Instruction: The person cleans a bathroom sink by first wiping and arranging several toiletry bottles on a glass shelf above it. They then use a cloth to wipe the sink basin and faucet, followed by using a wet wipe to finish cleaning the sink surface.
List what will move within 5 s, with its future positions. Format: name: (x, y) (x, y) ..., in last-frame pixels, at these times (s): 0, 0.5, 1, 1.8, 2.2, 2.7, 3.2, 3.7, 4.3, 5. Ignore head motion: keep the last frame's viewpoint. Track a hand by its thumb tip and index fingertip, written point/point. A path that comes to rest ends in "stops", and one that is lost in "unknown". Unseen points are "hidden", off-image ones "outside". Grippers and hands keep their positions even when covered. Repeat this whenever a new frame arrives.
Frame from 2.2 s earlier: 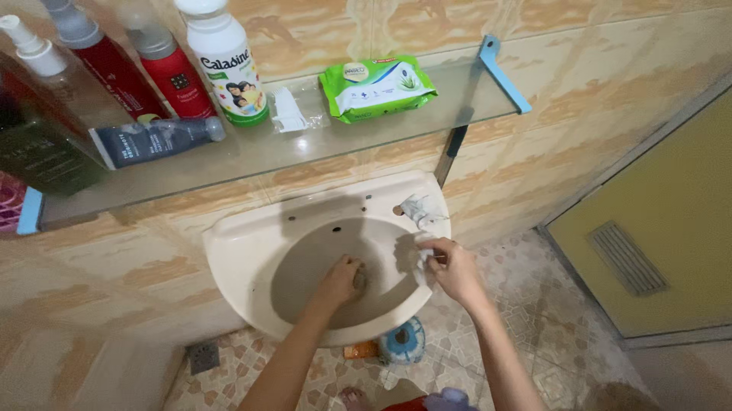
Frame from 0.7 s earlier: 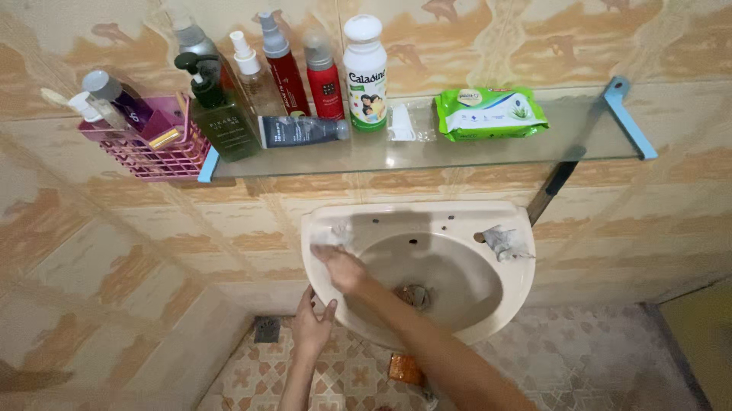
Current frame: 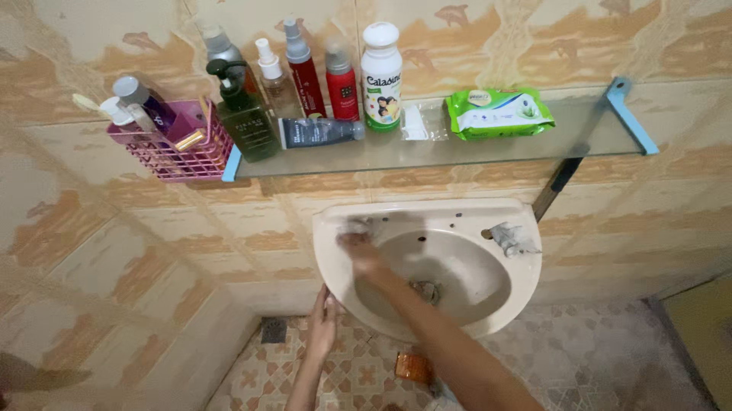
white cleaning wipe: (355, 229) (329, 234) (319, 238) (364, 207) (412, 208) (508, 221) (474, 229) (461, 224) (512, 232) (443, 224)
crumpled gray wipe: (512, 239) (512, 239) (512, 239) (512, 239) (512, 239) (497, 229) hidden hidden hidden hidden
left hand: (330, 296)/(323, 284) (325, 297)/(324, 286) (316, 292)/(309, 280) (339, 297)/(319, 271) (339, 296)/(320, 272) (338, 298)/(319, 274) (340, 295)/(321, 272) stops
right hand: (345, 262)/(337, 244) (329, 266)/(323, 238) (311, 270)/(308, 243) (370, 241)/(360, 227) (403, 233)/(402, 218) (492, 238)/(498, 223) (465, 239)/(465, 226) (454, 242)/(454, 237) (493, 235)/(491, 228) (430, 237)/(427, 231)

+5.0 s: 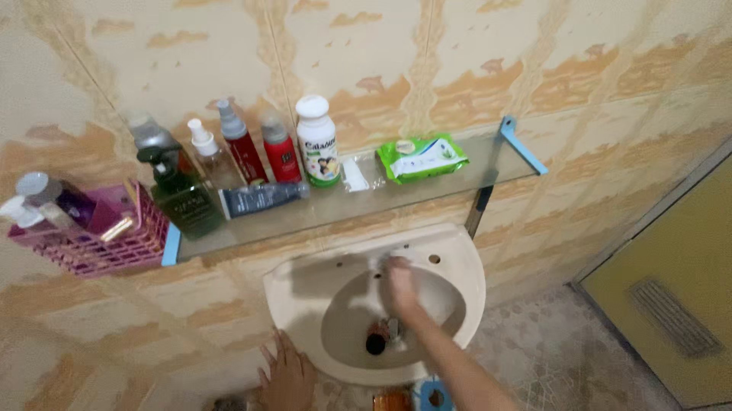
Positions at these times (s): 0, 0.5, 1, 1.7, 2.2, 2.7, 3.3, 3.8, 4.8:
white cleaning wipe: (395, 259) (326, 360) (320, 372) (459, 319) (455, 263) (462, 243) (438, 234) (415, 249) (358, 215)
left hand: (304, 350)/(281, 332) (282, 359)/(262, 340) (299, 350)/(276, 325) (345, 364)/(316, 335) (350, 366)/(319, 337) (344, 371)/(333, 339) (344, 357)/(309, 337) (350, 353)/(312, 333) (355, 356)/(320, 332)
right hand: (385, 274)/(381, 268) (349, 391)/(323, 367) (336, 382)/(320, 377) (455, 337)/(440, 342) (450, 282)/(445, 265) (454, 267)/(451, 247) (418, 243)/(419, 231) (413, 267)/(406, 260) (348, 243)/(340, 220)

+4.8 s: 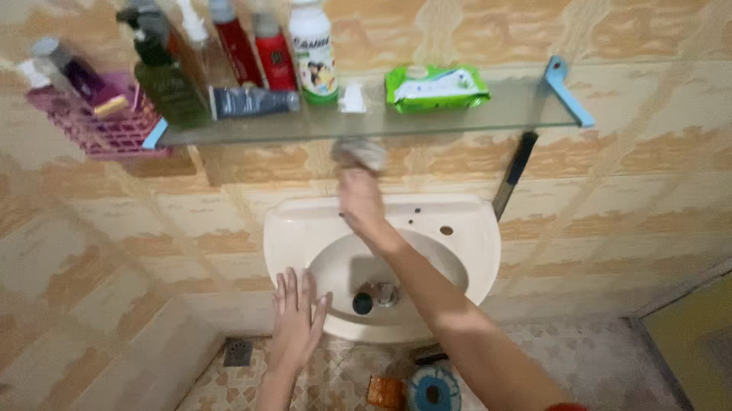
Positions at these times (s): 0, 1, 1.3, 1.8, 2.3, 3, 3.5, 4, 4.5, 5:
white cleaning wipe: (359, 154) (254, 132) (306, 142) (243, 140) (237, 160) (222, 145) (223, 142) (405, 149) (278, 140) (487, 144)
left hand: (327, 295)/(300, 267) (311, 315)/(312, 305) (307, 318)/(307, 313) (304, 321)/(300, 307) (307, 327)/(304, 315) (306, 323)/(306, 314) (309, 318)/(309, 309) (304, 310)/(305, 303) stops
right hand: (344, 182)/(339, 157) (237, 168)/(241, 153) (285, 167)/(304, 145) (206, 162)/(221, 137) (235, 194)/(233, 165) (220, 184)/(222, 157) (217, 168)/(207, 137) (368, 153)/(383, 133) (274, 163)/(276, 144) (456, 138)/(485, 123)

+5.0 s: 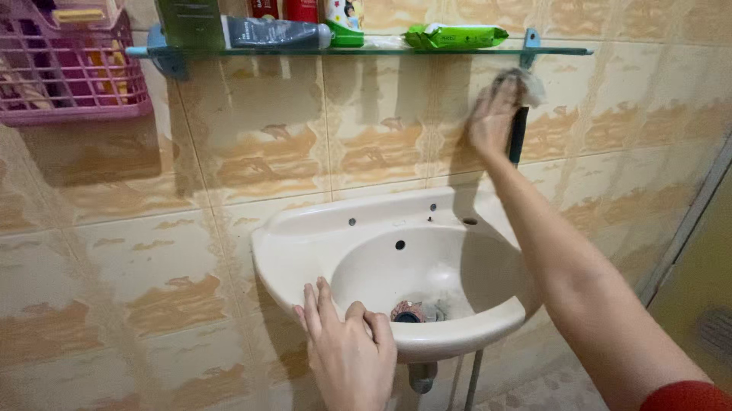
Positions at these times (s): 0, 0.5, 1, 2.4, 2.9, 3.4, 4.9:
white cleaning wipe: (522, 87) (507, 77) (334, 171) (509, 201) (512, 245) (368, 269) (414, 292)
left hand: (368, 312)/(360, 308) (373, 313)/(364, 308) (411, 328)/(403, 324) (389, 308)/(375, 307) (388, 300)/(377, 296) (360, 270)/(315, 258) (360, 335)/(280, 330)
right hand: (486, 88)/(511, 70) (478, 84)/(505, 60) (289, 207)/(318, 176) (512, 224)/(503, 215) (529, 283)/(525, 281) (356, 295)/(337, 304) (403, 306)/(387, 342)

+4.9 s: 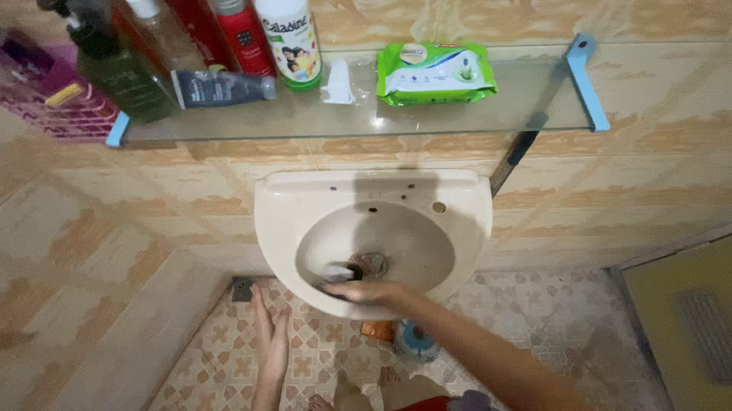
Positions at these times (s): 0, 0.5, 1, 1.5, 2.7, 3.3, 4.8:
white cleaning wipe: (336, 274) (417, 246) (394, 241) (401, 251) (379, 251) (440, 280) (440, 280)
green wet wipes pack: (436, 74) (436, 74) (436, 74) (436, 74) (436, 74) (437, 76) (443, 103)
left hand: (286, 304)/(253, 283) (313, 291)/(273, 271) (321, 295)/(280, 269) (325, 294)/(282, 268) (375, 258)/(380, 252) (432, 87)/(421, 33) (444, 106)/(434, 64)
right hand: (324, 283)/(320, 288) (378, 289)/(373, 280) (382, 259)/(379, 250) (391, 276)/(389, 267) (396, 268)/(383, 249) (476, 61)/(471, 48) (476, 93)/(456, 76)

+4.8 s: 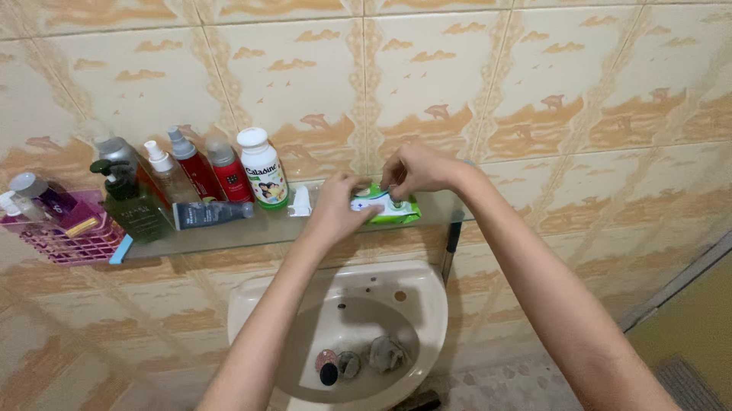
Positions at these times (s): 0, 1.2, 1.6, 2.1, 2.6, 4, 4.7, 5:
clean white wet wipe: hidden hidden hidden hidden hidden hidden (386, 172) (446, 101)
left hand: (378, 210)/(368, 182) (387, 202)/(391, 191) (399, 204)/(385, 186) (377, 202)/(377, 195) (368, 194)/(365, 185) (392, 215)/(381, 163) (394, 218)/(381, 173) (395, 217)/(381, 165)
right hand: (399, 200)/(385, 188) (409, 205)/(403, 199) (405, 211)/(402, 203) (398, 217)/(400, 204) (377, 220)/(394, 196) (386, 186)/(385, 183) (393, 129)/(392, 132) (484, 32)/(477, 35)

